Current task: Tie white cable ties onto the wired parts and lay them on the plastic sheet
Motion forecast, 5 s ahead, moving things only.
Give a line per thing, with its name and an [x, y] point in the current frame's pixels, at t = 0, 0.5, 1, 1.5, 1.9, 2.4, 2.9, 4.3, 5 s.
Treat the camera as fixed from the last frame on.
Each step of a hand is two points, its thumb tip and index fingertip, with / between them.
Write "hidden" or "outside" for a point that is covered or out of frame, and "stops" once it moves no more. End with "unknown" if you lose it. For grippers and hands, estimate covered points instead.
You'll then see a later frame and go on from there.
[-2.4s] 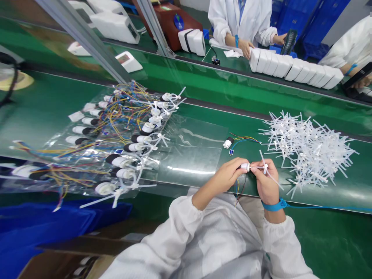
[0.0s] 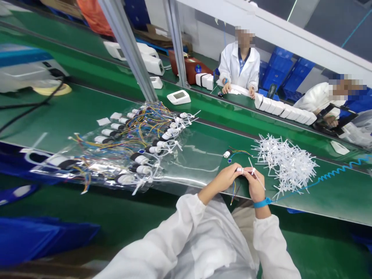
black and white wired part: [239, 170] [239, 171] [237, 172] [237, 171] [237, 173] [236, 175] [229, 168] [228, 173] [228, 176]
white cross-shaped cable tie: [253, 171] [254, 172] [249, 175] [252, 170] [251, 174] [251, 176] [237, 158] [225, 166] [223, 168]
left hand: [241, 171]/[241, 173] [241, 173]/[242, 173] [239, 174]/[240, 175] [241, 174]/[241, 170] [241, 175]/[241, 172] [241, 176]/[242, 173] [235, 169]/[231, 165] [235, 165]/[235, 167] [237, 170]/[233, 171]

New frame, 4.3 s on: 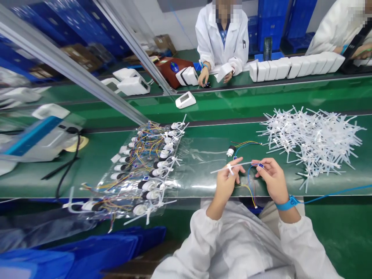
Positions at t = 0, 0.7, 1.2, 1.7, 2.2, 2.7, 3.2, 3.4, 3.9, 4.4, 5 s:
white cross-shaped cable tie: [229, 167] [227, 171] [231, 175] [227, 175] [227, 174] stops
left hand: [239, 164]/[243, 163] [244, 169]/[240, 170] [250, 173]/[248, 172] [246, 171]/[246, 172] [247, 172]/[244, 173] [246, 171]/[244, 172] [246, 171]/[245, 174] [245, 171]/[246, 174] [245, 172]/[248, 176] [247, 173]/[249, 176] [245, 170]/[246, 172]
right hand: [257, 166]/[259, 165] [251, 171]/[249, 166] [250, 171]/[251, 174] [250, 173]/[248, 166] [252, 170]/[249, 164] [250, 174]/[249, 170] [249, 174]/[247, 170] [249, 174]/[246, 171] [248, 177]/[247, 173] [249, 177]/[247, 172] [249, 173]/[248, 171]

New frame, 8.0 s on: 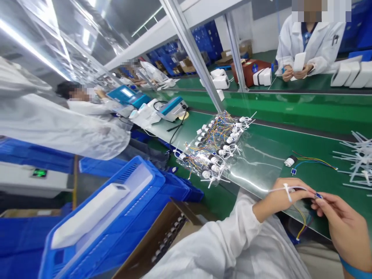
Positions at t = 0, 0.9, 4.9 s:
black and white wired part: [301, 194] [299, 196] [172, 133]
left hand: [319, 195]/[315, 197] [314, 192]/[311, 197] [178, 138]/[175, 121]
right hand: [315, 199]/[313, 195] [314, 196]/[310, 195] [317, 203]/[313, 187]

